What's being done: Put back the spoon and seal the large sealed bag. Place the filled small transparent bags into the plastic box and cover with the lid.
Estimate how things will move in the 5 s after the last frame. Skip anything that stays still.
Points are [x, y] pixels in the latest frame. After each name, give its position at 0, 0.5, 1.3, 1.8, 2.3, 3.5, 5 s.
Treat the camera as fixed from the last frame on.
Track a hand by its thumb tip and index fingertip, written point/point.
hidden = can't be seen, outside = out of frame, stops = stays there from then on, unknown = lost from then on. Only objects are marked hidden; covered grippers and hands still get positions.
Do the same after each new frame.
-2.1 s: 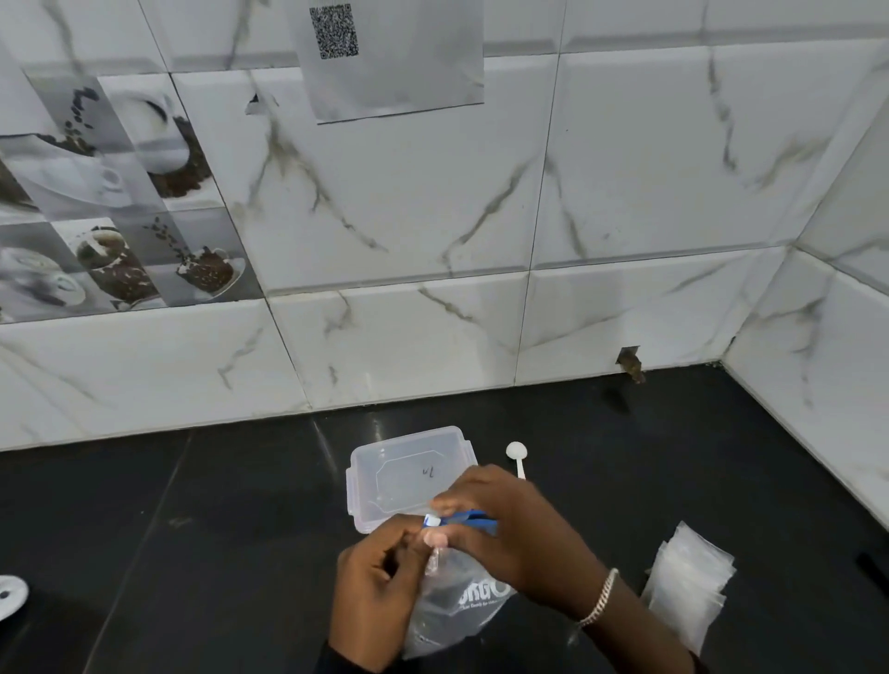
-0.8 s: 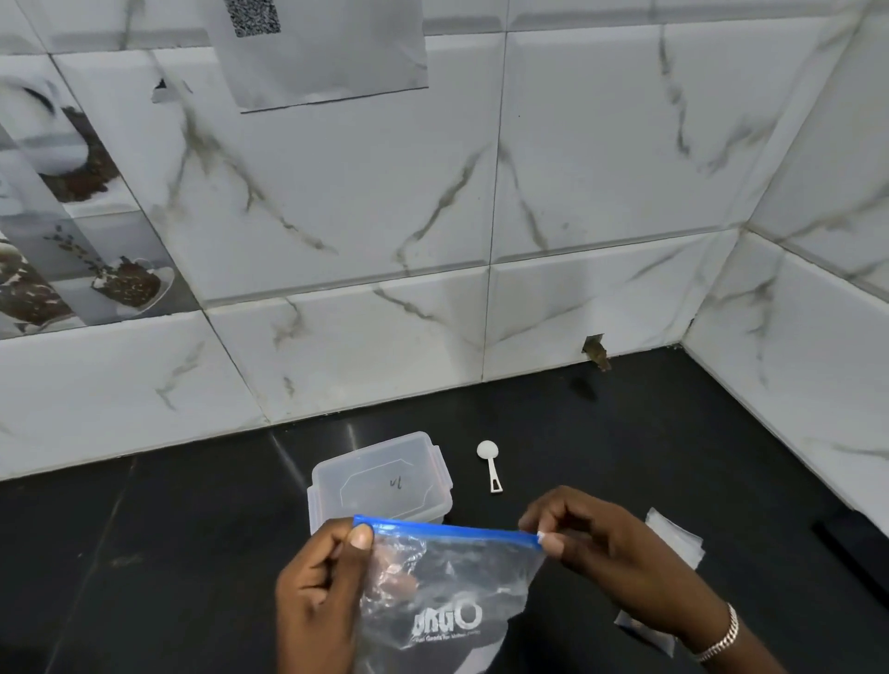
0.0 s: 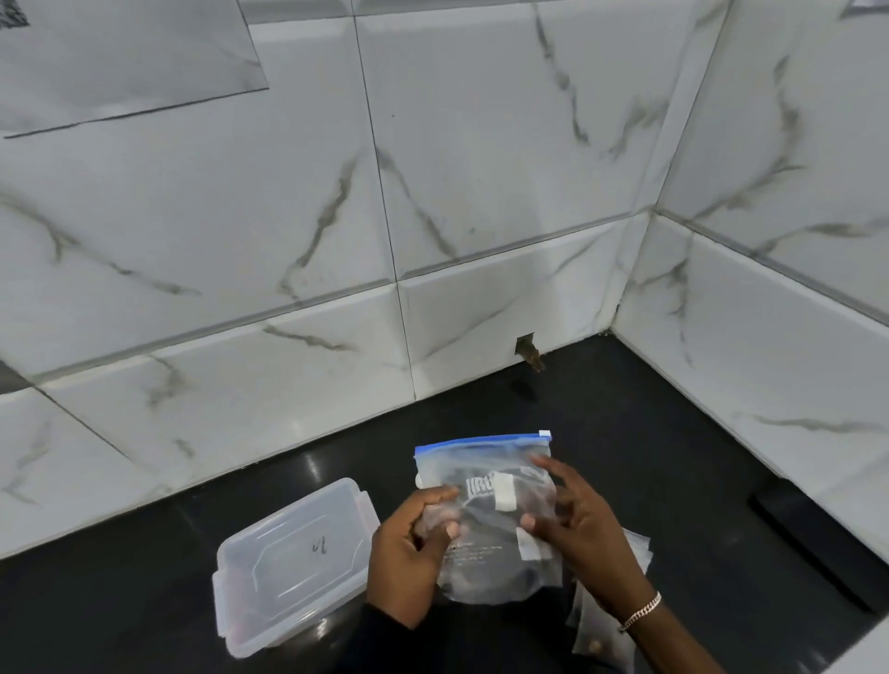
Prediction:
large zip bag with blue seal: [489, 521] [476, 536] [501, 470] [510, 470] [497, 485] stops
clear plastic lid: [296, 564] [296, 564] [296, 564] [296, 564] [310, 558] [314, 549] outside
left hand: [450, 526]/[459, 498] [428, 515]/[429, 517] [501, 496]/[494, 477] [504, 501]/[490, 455] [228, 610]/[220, 612] [210, 573]/[235, 595] outside
right hand: [523, 522]/[530, 458] [521, 505]/[525, 512] [507, 447]/[504, 428] [521, 460]/[527, 426] [382, 529]/[388, 524] [380, 518]/[385, 517] outside/[395, 649]

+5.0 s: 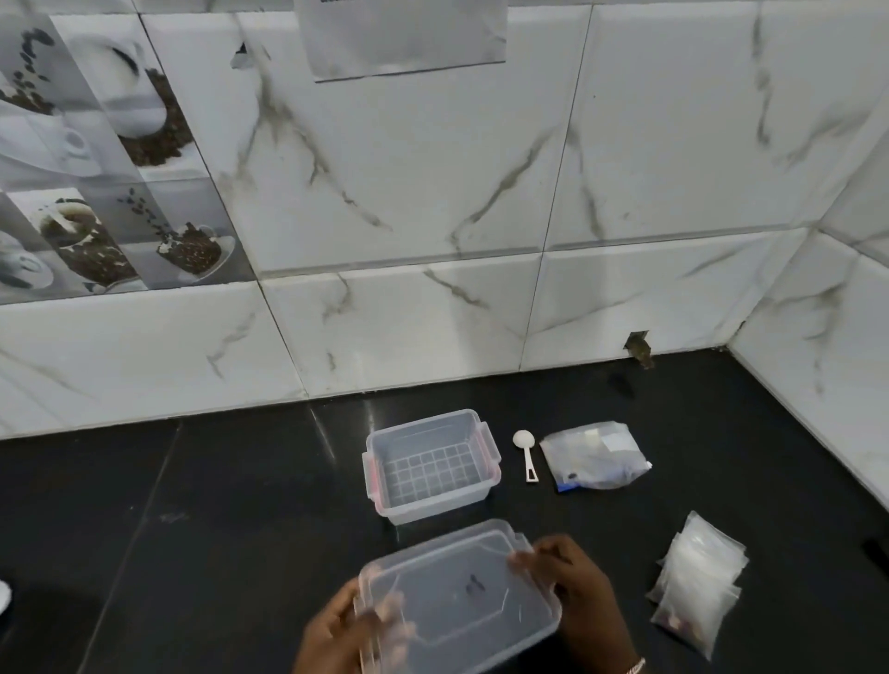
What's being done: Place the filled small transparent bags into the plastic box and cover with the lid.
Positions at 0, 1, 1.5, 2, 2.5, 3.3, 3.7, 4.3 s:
small filled transparent bag: hidden hidden [704, 578] [441, 441] [435, 455] [426, 472] stops
small filled transparent bag: [692, 611] [692, 611] [725, 630] [560, 480] [517, 472] [464, 462] stops
bunch of small filled transparent bags: [707, 554] [707, 554] [707, 554] [707, 554] [707, 554] [707, 554] [720, 550] [624, 521]
small filled transparent bag: hidden hidden hidden hidden hidden hidden [727, 570] [673, 553]
left hand: [393, 612]/[391, 576] [652, 591]/[643, 572] [672, 559]/[677, 558] [410, 446]/[417, 441] [404, 450]/[406, 446] [698, 582]/[685, 568] [688, 569]/[691, 565] [615, 525]/[605, 486]
right hand: [516, 587]/[509, 556] [684, 622]/[725, 631] [729, 657]/outside [569, 476]/[568, 475] [446, 440]/[444, 449] [703, 591]/[721, 599] [707, 588]/[711, 600] [676, 562]/[684, 572]

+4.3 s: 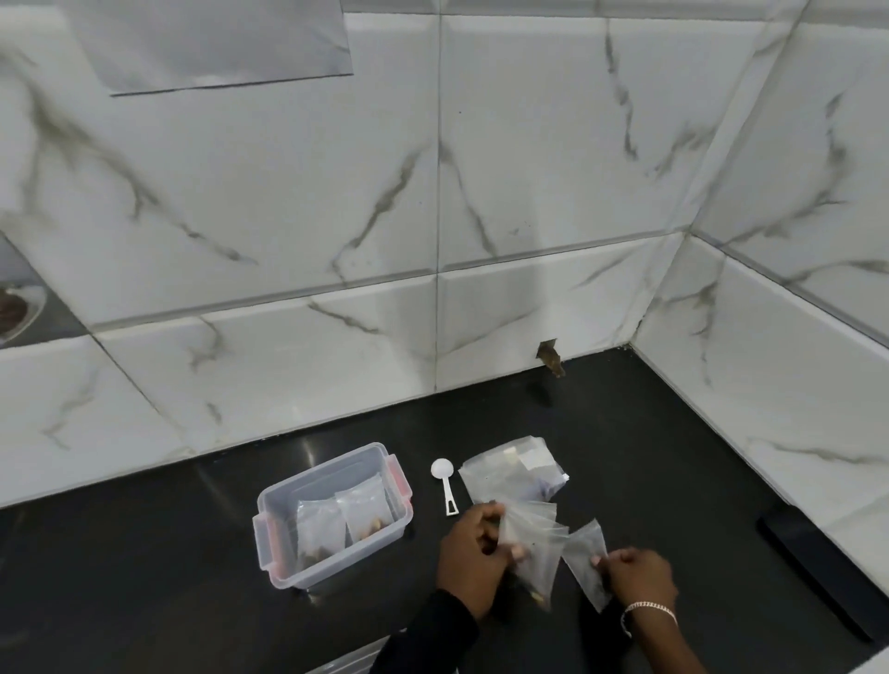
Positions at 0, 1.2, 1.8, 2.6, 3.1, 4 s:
clear plastic lid: [354, 663] [354, 663] outside [330, 507] [330, 502] [361, 563]
clear plastic box with pink latches: [333, 516] [326, 513] [335, 519] [335, 519] [331, 522] [360, 583]
bunch of small filled transparent bags: [532, 548] [311, 528] [311, 528] hidden hidden hidden
small filled transparent bag: [586, 561] [355, 507] [355, 507] hidden hidden hidden
left hand: [522, 555]/[510, 513] [270, 548]/[261, 559] outside [264, 555]/[238, 538] [276, 542]/[250, 528] [299, 609]/[276, 585]
right hand: [590, 569]/[597, 579] [374, 509]/[383, 523] [453, 668]/[465, 672] [391, 499]/[403, 479] [387, 480]/[391, 468] [425, 552]/[433, 534]

